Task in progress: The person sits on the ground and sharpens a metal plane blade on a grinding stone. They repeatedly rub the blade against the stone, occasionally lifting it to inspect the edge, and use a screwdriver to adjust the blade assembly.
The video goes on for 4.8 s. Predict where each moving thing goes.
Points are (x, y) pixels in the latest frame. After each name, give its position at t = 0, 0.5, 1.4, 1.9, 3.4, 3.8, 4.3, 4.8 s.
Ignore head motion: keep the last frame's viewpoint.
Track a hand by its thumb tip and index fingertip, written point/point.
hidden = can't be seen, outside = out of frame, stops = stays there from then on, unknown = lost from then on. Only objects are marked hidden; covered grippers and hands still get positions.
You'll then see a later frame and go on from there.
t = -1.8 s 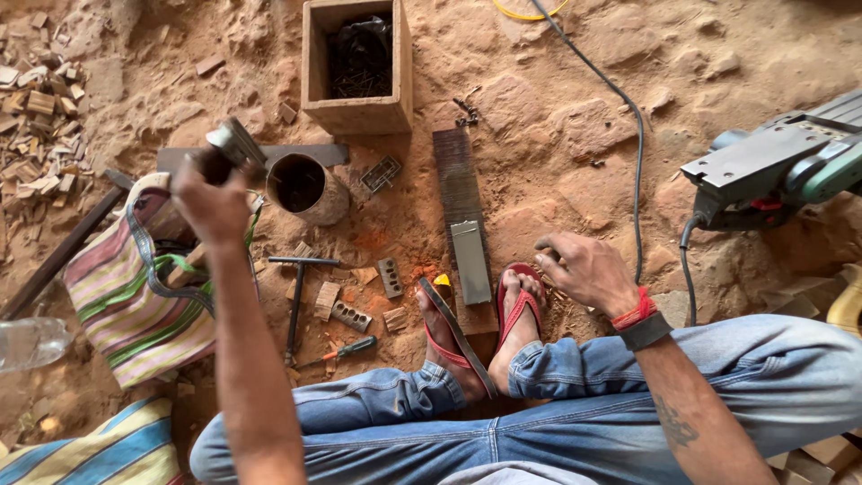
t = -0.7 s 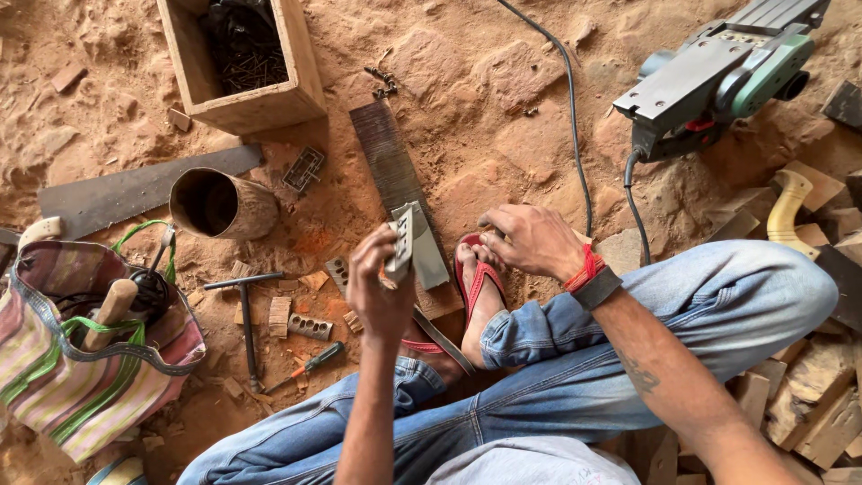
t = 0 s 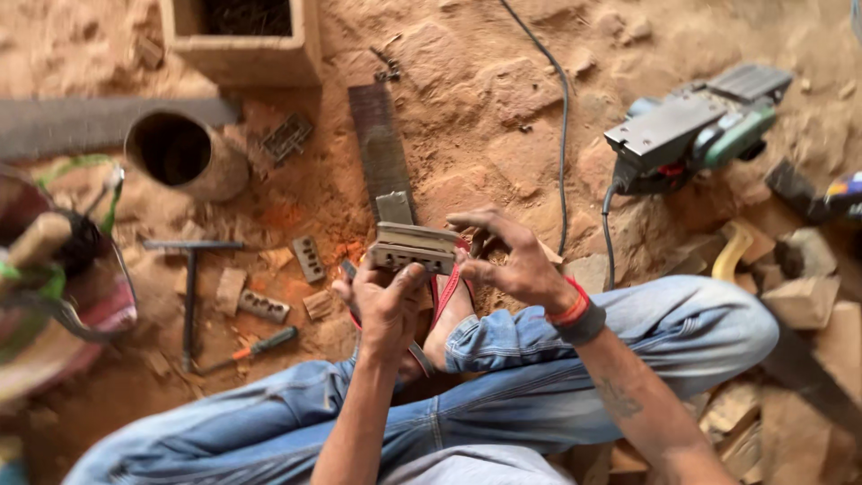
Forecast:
metal planer blade sharpening holder with blades: (415, 249) (443, 258) (444, 258) (440, 259) (450, 275) (445, 274) stops
left hand: (416, 266)/(400, 238) (442, 278)/(424, 237) (441, 276)/(434, 231) (436, 276)/(429, 231) (455, 296)/(447, 247) (442, 296)/(444, 247) (434, 293)/(439, 244) (434, 292)/(442, 243)
right hand: (461, 271)/(453, 224) (470, 290)/(464, 247) (463, 294)/(466, 246) (457, 293)/(456, 245) (449, 291)/(436, 251) (445, 301)/(438, 241) (444, 317)/(435, 255) (442, 314)/(437, 253)

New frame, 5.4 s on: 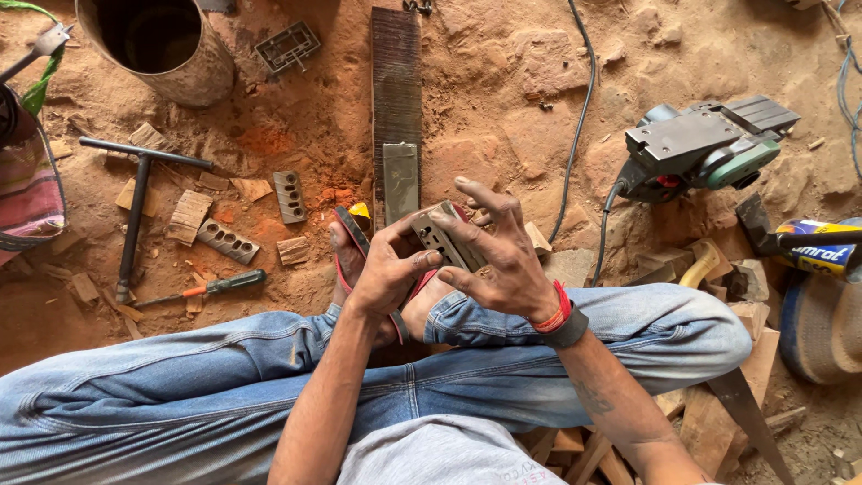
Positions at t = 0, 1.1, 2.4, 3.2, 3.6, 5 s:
metal planer blade sharpening holder with blades: (448, 238) (420, 230) (426, 238) (427, 226) (425, 219) (395, 178)
left hand: (438, 259)/(444, 211) (408, 242)/(419, 192) (415, 249)/(431, 194) (415, 236)/(423, 188) (415, 232)/(417, 197) (376, 213)/(388, 185)
right hand: (439, 275)/(438, 218) (445, 267)/(459, 220) (447, 273)/(444, 245) (447, 259)/(451, 222) (448, 249)/(456, 212) (410, 155)/(405, 149)

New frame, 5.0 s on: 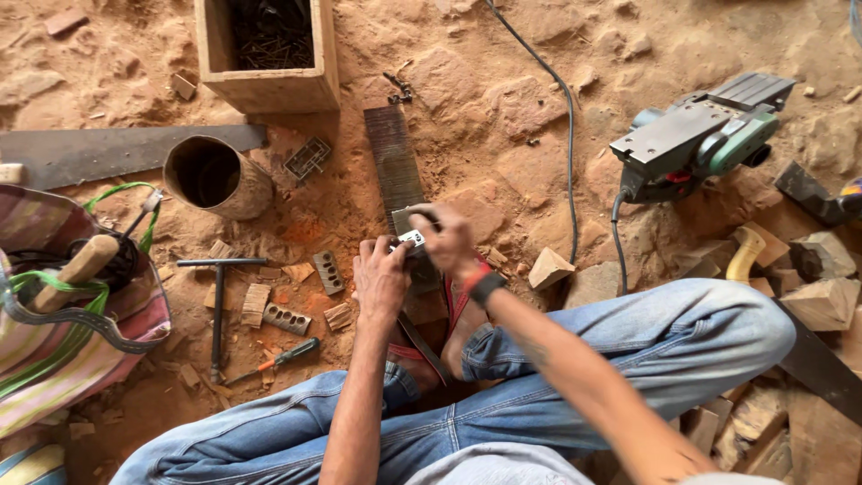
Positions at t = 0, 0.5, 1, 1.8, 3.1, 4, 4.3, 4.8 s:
metal planer blade sharpening holder with blades: (412, 238) (399, 262) (395, 221) (412, 262) (420, 255) (416, 203) (419, 252) (415, 225)
left hand: (404, 272)/(409, 246) (401, 291)/(408, 271) (396, 253)/(401, 236) (415, 287)/(420, 274) (410, 280)/(416, 263) (407, 219)/(416, 208) (419, 273)/(423, 259) (402, 207)/(402, 199)
right hand: (419, 216)/(415, 212) (406, 229)/(407, 236) (405, 187)/(403, 200) (425, 221)/(420, 226) (428, 206)/(424, 221) (419, 155)/(425, 170) (423, 212)/(429, 221) (417, 195)/(423, 206)

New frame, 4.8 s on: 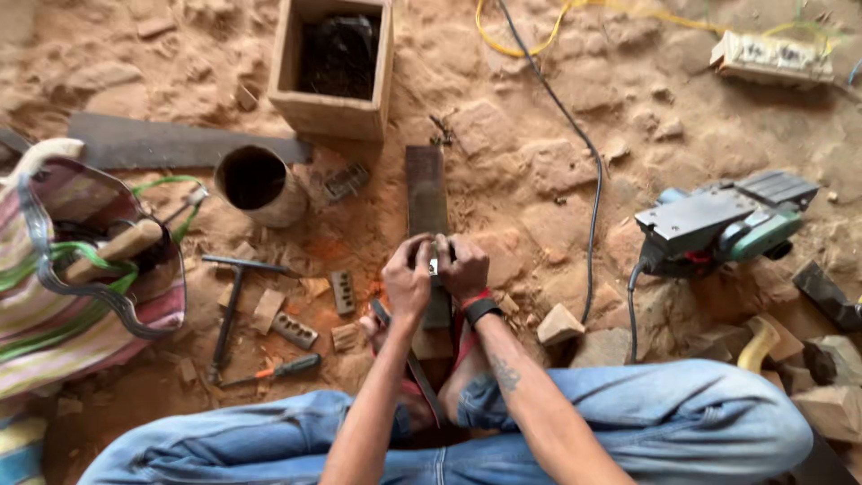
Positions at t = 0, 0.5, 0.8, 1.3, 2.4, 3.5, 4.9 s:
metal planer blade sharpening holder with blades: (434, 264) (439, 264) (444, 259) (447, 250) (444, 256) (438, 235) (447, 230)
left hand: (425, 245)/(425, 238) (430, 250)/(430, 253) (439, 246)/(438, 248) (443, 231)/(438, 242) (436, 238)/(434, 249) (434, 217)/(431, 226) (448, 221)/(444, 231)
right hand: (441, 236)/(444, 247) (447, 253)/(445, 259) (454, 247)/(451, 254) (457, 229)/(452, 232) (453, 254)/(452, 260) (443, 225)/(443, 234) (458, 224)/(455, 231)

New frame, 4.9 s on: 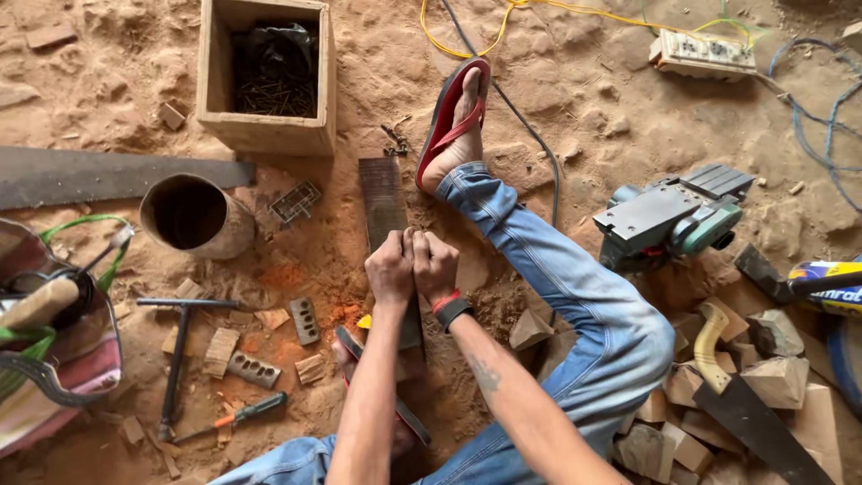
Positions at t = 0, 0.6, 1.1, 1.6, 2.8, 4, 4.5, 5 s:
metal planer blade sharpening holder with blades: (408, 242) (402, 239) (404, 251) (408, 287) (410, 298) (412, 296) (407, 249) (400, 239)
left hand: (408, 232)/(405, 243) (401, 226)/(398, 235) (407, 244)/(404, 245) (410, 279)/(408, 281) (408, 287)/(407, 293) (416, 284)/(411, 292) (410, 239)/(406, 247) (402, 229)/(400, 232)
right hand: (419, 236)/(416, 242) (410, 229)/(407, 236) (412, 246)/(411, 257) (418, 279)/(420, 292) (418, 287)/(419, 299) (421, 287)/(418, 293) (415, 242)/(410, 246) (408, 228)/(407, 238)

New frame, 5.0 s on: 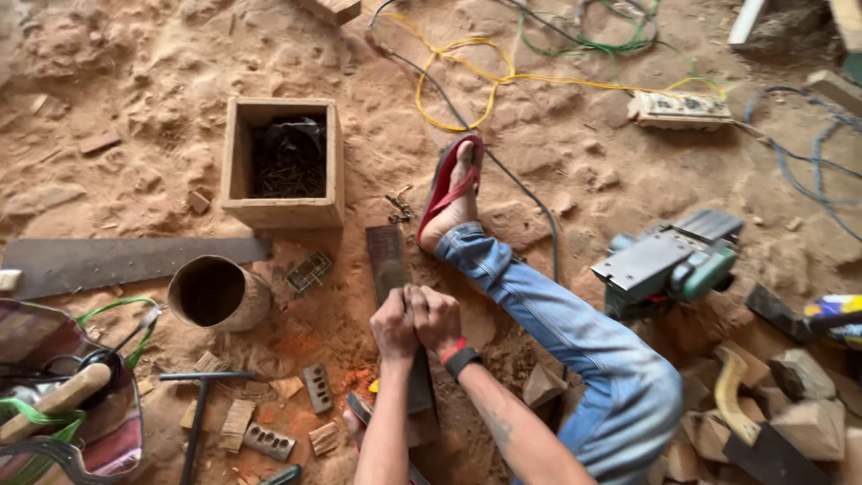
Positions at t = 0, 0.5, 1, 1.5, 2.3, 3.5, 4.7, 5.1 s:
metal planer blade sharpening holder with blades: (408, 300) (414, 330) (420, 361) (417, 335) (422, 363) (422, 361) (417, 319) (417, 316)
left hand: (410, 291)/(408, 294) (419, 323)/(417, 323) (418, 350)/(417, 356) (418, 328)/(414, 332) (420, 355)/(419, 357) (422, 348)/(421, 360) (419, 316)/(415, 318) (418, 308)/(417, 314)
right hand: (415, 290)/(415, 299) (419, 326)/(419, 326) (428, 351)/(428, 363) (423, 330)/(424, 340) (427, 355)/(430, 366) (427, 351)/(426, 357) (423, 321)/(419, 319) (424, 308)/(423, 318)

